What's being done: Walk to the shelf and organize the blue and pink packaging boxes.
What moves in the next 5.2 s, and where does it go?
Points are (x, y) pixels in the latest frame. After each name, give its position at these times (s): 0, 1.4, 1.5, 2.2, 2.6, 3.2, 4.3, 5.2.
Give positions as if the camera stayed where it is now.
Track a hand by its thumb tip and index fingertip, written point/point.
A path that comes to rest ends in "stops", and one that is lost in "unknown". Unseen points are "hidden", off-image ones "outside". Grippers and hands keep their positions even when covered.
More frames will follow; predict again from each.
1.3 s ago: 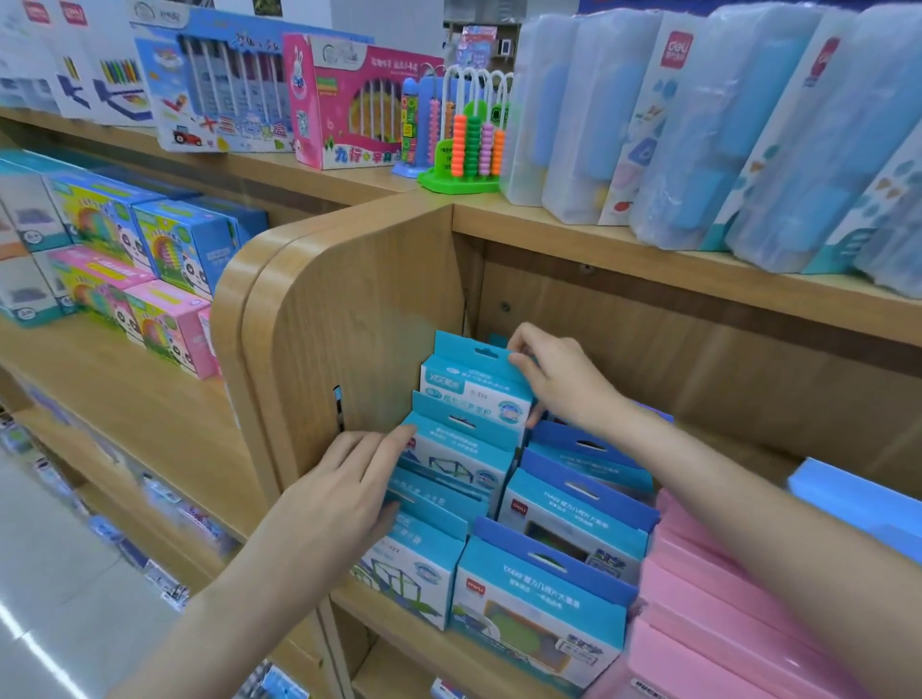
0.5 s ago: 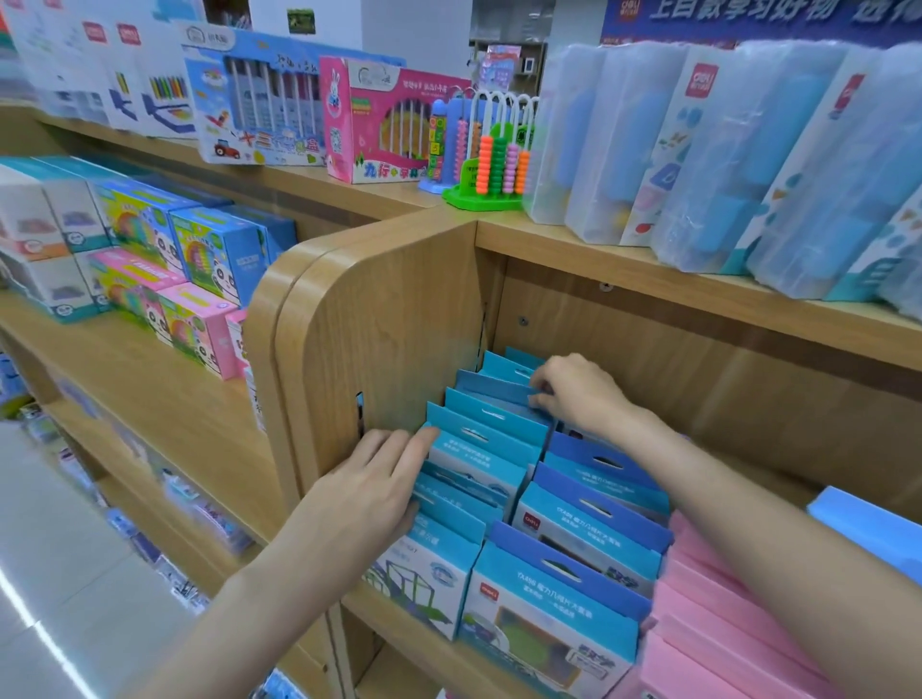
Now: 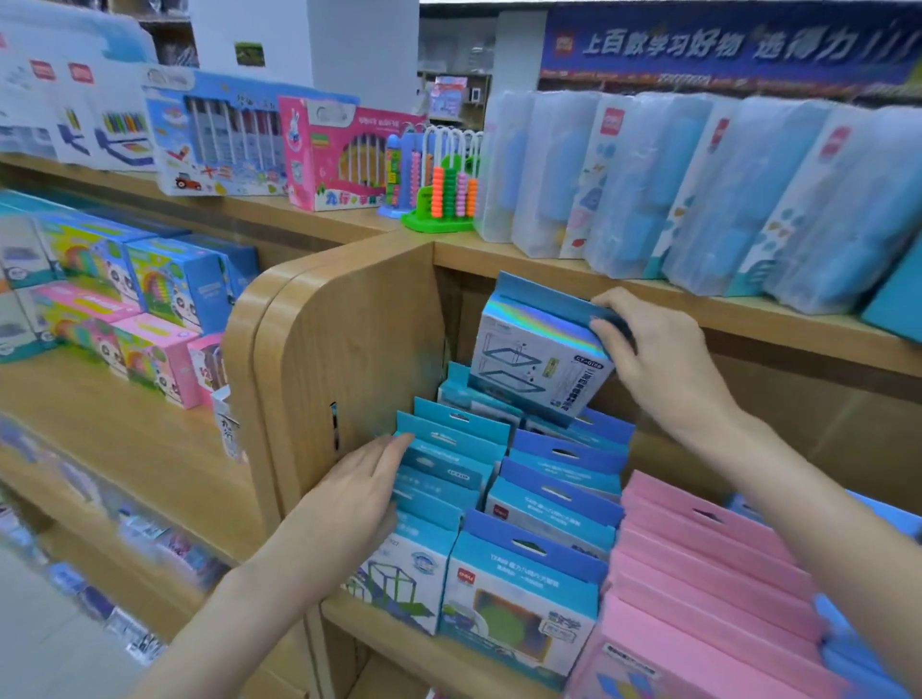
blue parallelogram-frame box with holographic top: (543, 353) (486, 400) stops
teal box with yellow triangles and blue quadrilaterals: (436, 489) (414, 486) (416, 488) (442, 419) (737, 415) outside outside outside
teal cube-model box: (406, 565) (399, 571) (400, 571) (403, 566) (383, 550) stops
left hand: (377, 520)/(405, 442) (378, 518)/(381, 486) (370, 524)/(375, 491) (363, 552)/(390, 485) (441, 519)/(449, 483) outside outside outside
right hand: (593, 319)/(588, 314) (437, 487)/(446, 479) (446, 468)/(444, 469) (507, 361)/(486, 375) (885, 363)/(842, 362) outside unknown

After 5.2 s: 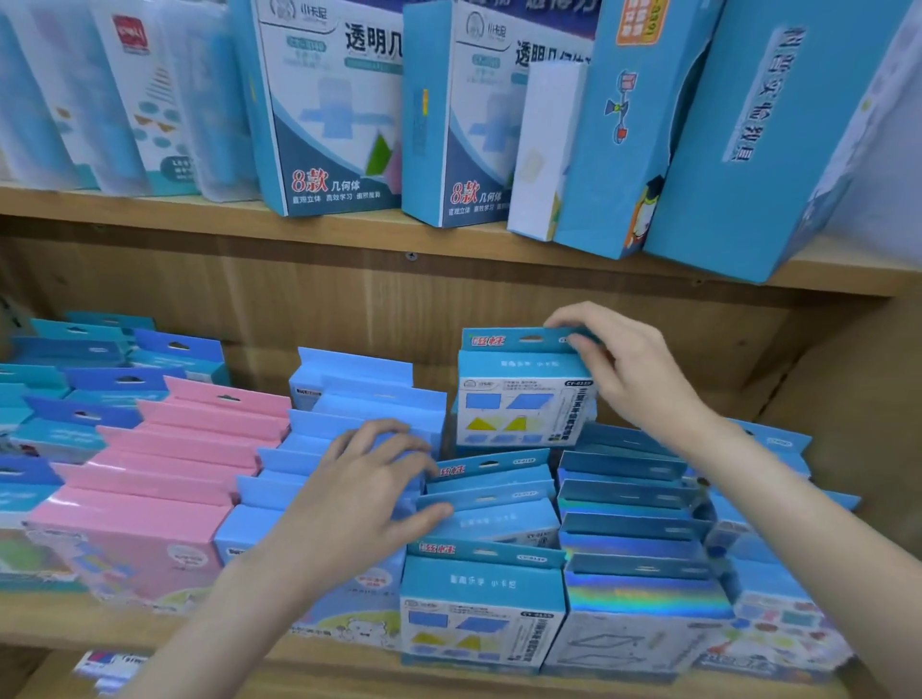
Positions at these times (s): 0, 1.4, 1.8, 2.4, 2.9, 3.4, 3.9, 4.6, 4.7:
teal box with yellow triangles and blue quadrilaterals: (524, 392) (509, 402) stops
light blue box with colorful shapes: hidden (652, 365) (452, 326) (790, 398) outside (771, 412) (874, 462) stops
left hand: (453, 491)/(434, 477) (448, 473)/(437, 445) (309, 453)/(326, 442) (487, 474)/(504, 411) (686, 504)/(669, 450) (695, 511)/(660, 442) (689, 523)/(657, 451) (593, 516)/(584, 498) (585, 509)/(577, 492)
right hand: (575, 335)/(549, 327) (707, 327)/(694, 320) (632, 263)/(621, 242) outside/(910, 308) outside (784, 384)/(759, 386) (719, 446)/(703, 439) (684, 356)/(666, 356) (676, 364)/(659, 368)

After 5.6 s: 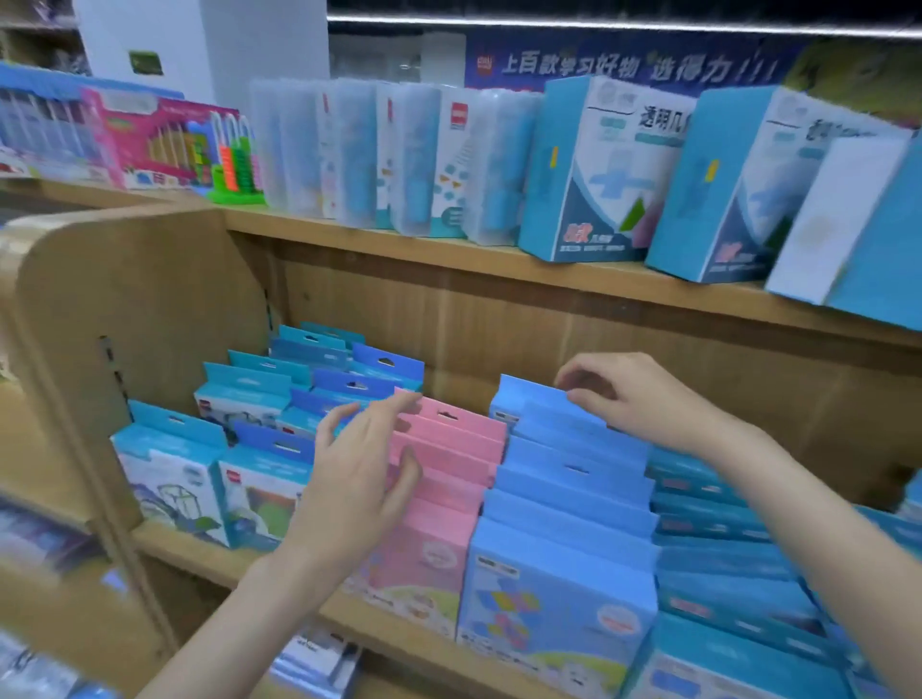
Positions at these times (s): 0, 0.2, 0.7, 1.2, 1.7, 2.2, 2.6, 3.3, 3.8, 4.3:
teal cube-model box: (268, 369) (268, 369) (268, 369) (268, 369) (268, 369) (269, 393) (266, 400) (273, 407) (276, 408) (265, 392)
blue parallelogram-frame box with holographic top: (310, 355) (310, 355) (298, 354) (292, 300) (296, 278) (291, 284) (272, 296) (270, 336) (264, 316) (289, 278)
teal cube-model box: (242, 395) (242, 395) (242, 395) (251, 405) (249, 417) (245, 450) (245, 450) (245, 450) (245, 450) hidden
left hand: (410, 450)/(425, 400) (277, 413)/(296, 380) (226, 372)/(242, 328) (236, 369)/(254, 333) (225, 376)/(245, 353) (236, 382)/(247, 378) (240, 385)/(242, 389) (224, 376)/(258, 334) (233, 382)/(259, 346) (227, 366)/(258, 342)
right hand: (567, 393)/(556, 390) (417, 364)/(412, 358) (331, 354)/(344, 360) (339, 274)/(331, 278) (349, 262)/(347, 261) (336, 271)/(334, 268) (314, 284)/(314, 284) (314, 335)/(295, 320) (319, 304)/(305, 304) (368, 267)/(350, 267)

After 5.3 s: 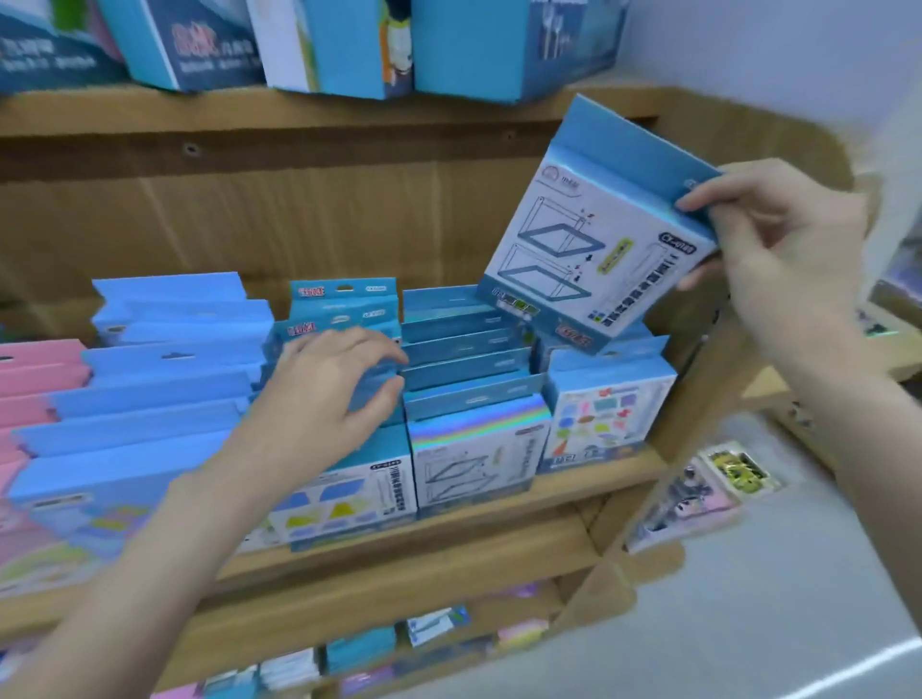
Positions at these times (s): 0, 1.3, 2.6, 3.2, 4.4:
blue parallelogram-frame box with holographic top: (598, 238) (443, 276) stops
left hand: (401, 377)/(405, 369) (208, 380)/(224, 355) outside outside outside
right hand: (716, 196)/(691, 198) (385, 240)/(372, 252) outside outside outside

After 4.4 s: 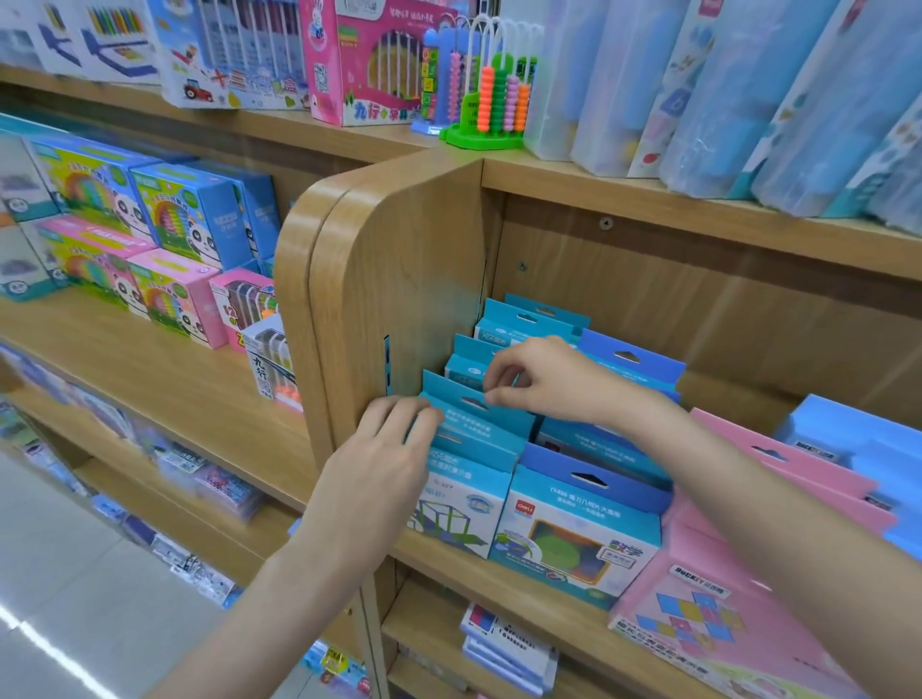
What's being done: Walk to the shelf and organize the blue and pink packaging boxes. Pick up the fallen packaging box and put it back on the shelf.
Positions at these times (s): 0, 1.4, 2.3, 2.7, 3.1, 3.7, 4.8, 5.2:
left hand: (416, 489)/(431, 430) outside outside outside unknown
right hand: (481, 394)/(486, 392) outside outside unknown

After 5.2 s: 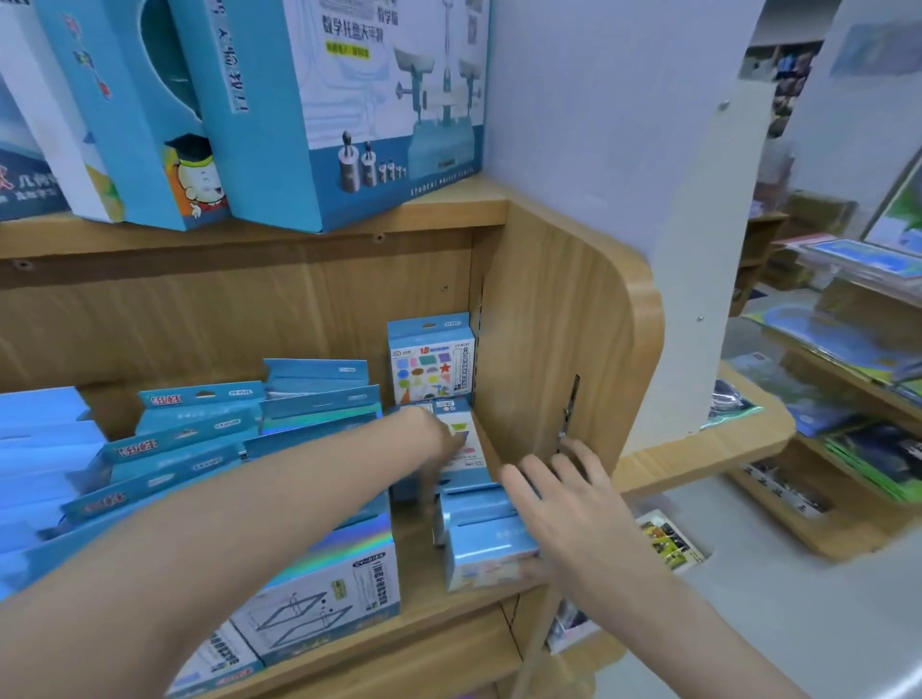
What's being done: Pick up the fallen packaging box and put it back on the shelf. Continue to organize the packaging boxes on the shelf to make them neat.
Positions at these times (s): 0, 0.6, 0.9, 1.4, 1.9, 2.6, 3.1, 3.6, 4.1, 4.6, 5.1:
light blue box with colorful shapes: (493, 551) (471, 492) (471, 488) (468, 495) hidden hidden hidden hidden hidden hidden hidden
light blue box with colorful shapes: (473, 506) (450, 440) (447, 419) (434, 417) hidden hidden hidden hidden hidden hidden hidden
light blue box with colorful shapes: (455, 444) (450, 405) (442, 393) (416, 405) hidden hidden hidden hidden hidden hidden hidden
left hand: (432, 494)/(470, 432) (429, 378)/(449, 373) (432, 392)/(450, 371) (323, 363)/(338, 353) outside outside outside outside outside outside outside
right hand: (525, 604)/(516, 486) (482, 494)/(465, 400) (481, 478)/(459, 372) (429, 437)/(427, 352) outside outside outside outside outside outside outside

